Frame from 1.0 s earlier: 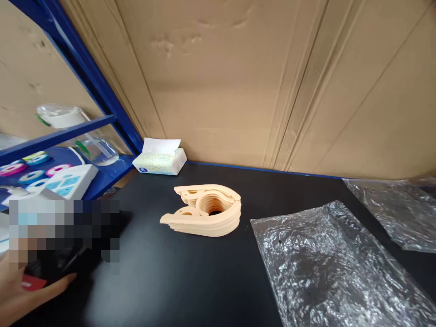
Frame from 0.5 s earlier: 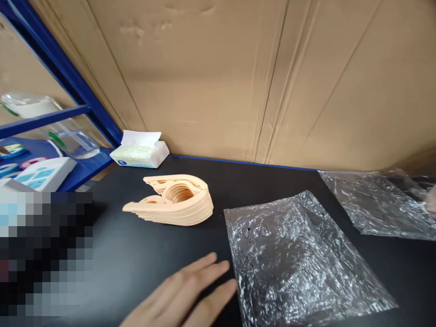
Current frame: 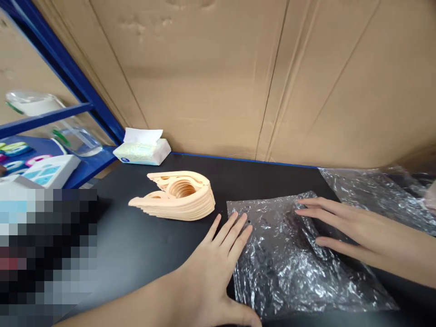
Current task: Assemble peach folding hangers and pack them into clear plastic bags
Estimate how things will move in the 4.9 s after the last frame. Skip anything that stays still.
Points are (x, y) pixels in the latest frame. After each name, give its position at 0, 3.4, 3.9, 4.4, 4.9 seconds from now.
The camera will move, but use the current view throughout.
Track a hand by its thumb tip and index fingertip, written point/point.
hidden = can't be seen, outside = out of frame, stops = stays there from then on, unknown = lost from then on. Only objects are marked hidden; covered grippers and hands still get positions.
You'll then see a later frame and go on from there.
clear plastic bag: (300, 259) (280, 270) (276, 277) (269, 272) (266, 269)
peach folding hanger: (174, 188) hidden (290, 242) (294, 240) (296, 241)
left hand: outside/(253, 228) (222, 296)/(238, 240) (225, 301)/(243, 244) (224, 288)/(249, 250) (217, 279)/(249, 251)

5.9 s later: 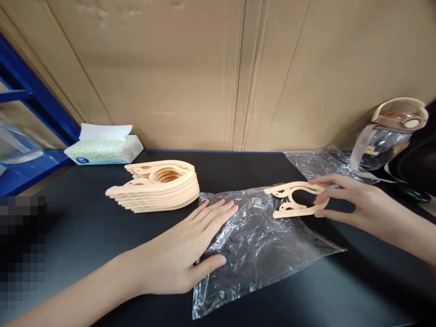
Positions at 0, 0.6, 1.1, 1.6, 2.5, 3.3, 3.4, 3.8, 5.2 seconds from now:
clear plastic bag: (258, 243) (260, 245) (268, 258) (264, 256) (267, 250) (264, 251) (265, 251) (270, 253) (270, 253)
peach folding hanger: (297, 199) (298, 207) (265, 213) (241, 210) (230, 212) (232, 211) (232, 209) (237, 222) (237, 222)
peach folding hanger: (155, 177) (155, 177) (155, 177) (155, 177) (155, 177) (155, 177) (155, 177) (155, 177) (256, 235)
left hand: (223, 256)/(237, 209) (221, 229)/(236, 199) (230, 255)/(252, 220) (242, 262)/(261, 225) (245, 269)/(256, 243) (240, 264)/(262, 238) (245, 267)/(261, 232) (199, 201)/(199, 146) (249, 274)/(243, 204)
right hand: (312, 208)/(316, 210) (317, 216)/(323, 216) (289, 224)/(287, 213) (268, 216)/(278, 214) (272, 225)/(288, 225) (271, 206)/(272, 198) (272, 204)/(273, 196) (281, 200)/(279, 198) (283, 234)/(286, 244)

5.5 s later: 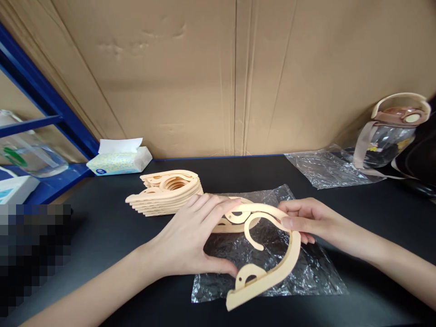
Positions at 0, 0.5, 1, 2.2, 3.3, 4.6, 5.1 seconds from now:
peach folding hanger: (262, 243) (259, 239) (255, 228) (275, 226) (279, 233) (248, 254) (246, 252)
left hand: (239, 272)/(244, 204) (238, 293)/(246, 203) (240, 286)/(248, 208) (244, 260)/(253, 204) (236, 283)/(247, 220) (240, 298)/(243, 213) (236, 288)/(244, 210)
right hand: (277, 221)/(280, 233) (273, 215)/(276, 227) (273, 211)/(275, 225) (283, 245)/(264, 194) (297, 261)/(282, 223) (284, 266)/(256, 214) (280, 233)/(266, 186)

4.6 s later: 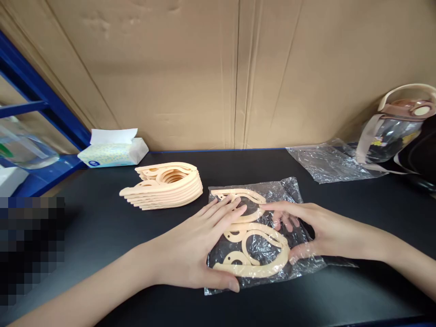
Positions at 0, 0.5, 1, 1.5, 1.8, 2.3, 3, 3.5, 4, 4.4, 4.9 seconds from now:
clear plastic bag: (266, 236) (271, 237) (276, 236) (276, 236) (276, 236) (276, 236) (276, 236) (276, 236) (276, 236) (275, 238) (278, 242)
peach folding hanger: (162, 177) (162, 177) (170, 179) (189, 191) (240, 243) (257, 225) (259, 213) (266, 222) (311, 190) (328, 202) (281, 210)
left hand: (241, 295)/(244, 207) (238, 284)/(246, 204) (199, 187)/(186, 154) (216, 207)/(201, 163) (273, 299)/(256, 212) (255, 255)/(250, 195) (238, 237)/(238, 190) (246, 244)/(245, 196) (231, 218)/(238, 195) (232, 227)/(238, 220) (224, 225)/(247, 224)
right hand: (287, 261)/(258, 208) (283, 228)/(269, 180) (289, 199)/(281, 169) (292, 197)/(284, 174) (281, 237)/(282, 234) (283, 216)/(292, 233) (288, 202)/(298, 223) (277, 245)/(269, 191) (310, 211)/(300, 172) (336, 220)/(313, 184) (295, 232)/(280, 188)

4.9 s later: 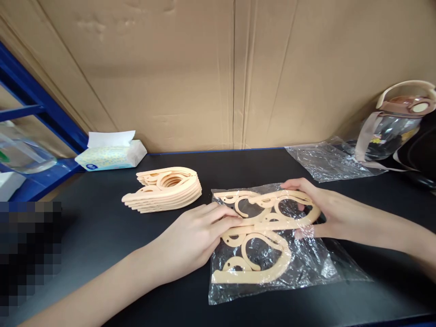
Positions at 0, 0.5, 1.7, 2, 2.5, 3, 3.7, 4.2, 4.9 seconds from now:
clear plastic bag: (278, 243) (284, 253) (288, 254) (288, 255) (286, 254) (285, 256) (292, 266) stops
peach folding hanger: (281, 211) (266, 224) (256, 230) (257, 230) (253, 223) (251, 219) (253, 224) stops
peach folding hanger: (163, 182) (163, 182) (163, 182) (163, 182) (163, 182) (163, 182) (177, 182) (187, 181) (235, 250)
left hand: (223, 227)/(247, 225) (211, 222)/(245, 214) (226, 221)/(243, 210) (219, 220)/(243, 208) (216, 212)/(236, 203) (207, 206)/(229, 198) (203, 193)/(188, 159) (214, 199)/(197, 162) (275, 287)/(260, 220)
right hand: (295, 233)/(280, 188) (295, 228)/(275, 180) (282, 231)/(263, 192) (282, 232)/(264, 193) (279, 226)/(264, 192) (275, 223)/(263, 192) (285, 204)/(271, 187) (293, 198)/(277, 181) outside/(258, 268)

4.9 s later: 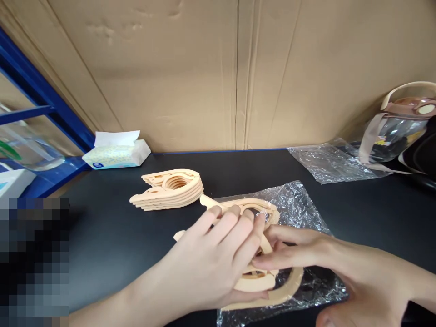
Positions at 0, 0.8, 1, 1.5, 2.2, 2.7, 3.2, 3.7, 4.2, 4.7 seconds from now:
clear plastic bag: (290, 227) (290, 227) (290, 227) (290, 227) (290, 227) (290, 227) (290, 227) (290, 227) (285, 261) (276, 247)
peach folding hanger: (235, 247) (262, 225) (262, 221) (263, 220) (282, 237) (276, 231) (272, 233) (269, 226) (312, 199) hidden
left hand: (273, 284)/(260, 219) (241, 243)/(245, 197) (239, 241)/(243, 195) (236, 237)/(240, 196) (231, 231)/(254, 225) (243, 241)/(257, 216) (251, 271)/(252, 208) (243, 243)/(252, 203) (234, 246)/(243, 201) (228, 234)/(241, 204)
right hand: outside/(256, 265) (287, 217)/(274, 198) (288, 216)/(275, 200) (288, 215)/(275, 196) (317, 229)/(271, 228) (301, 260)/(274, 202) (289, 253)/(274, 209) (280, 246)/(272, 206) (318, 215)/(306, 181) unknown

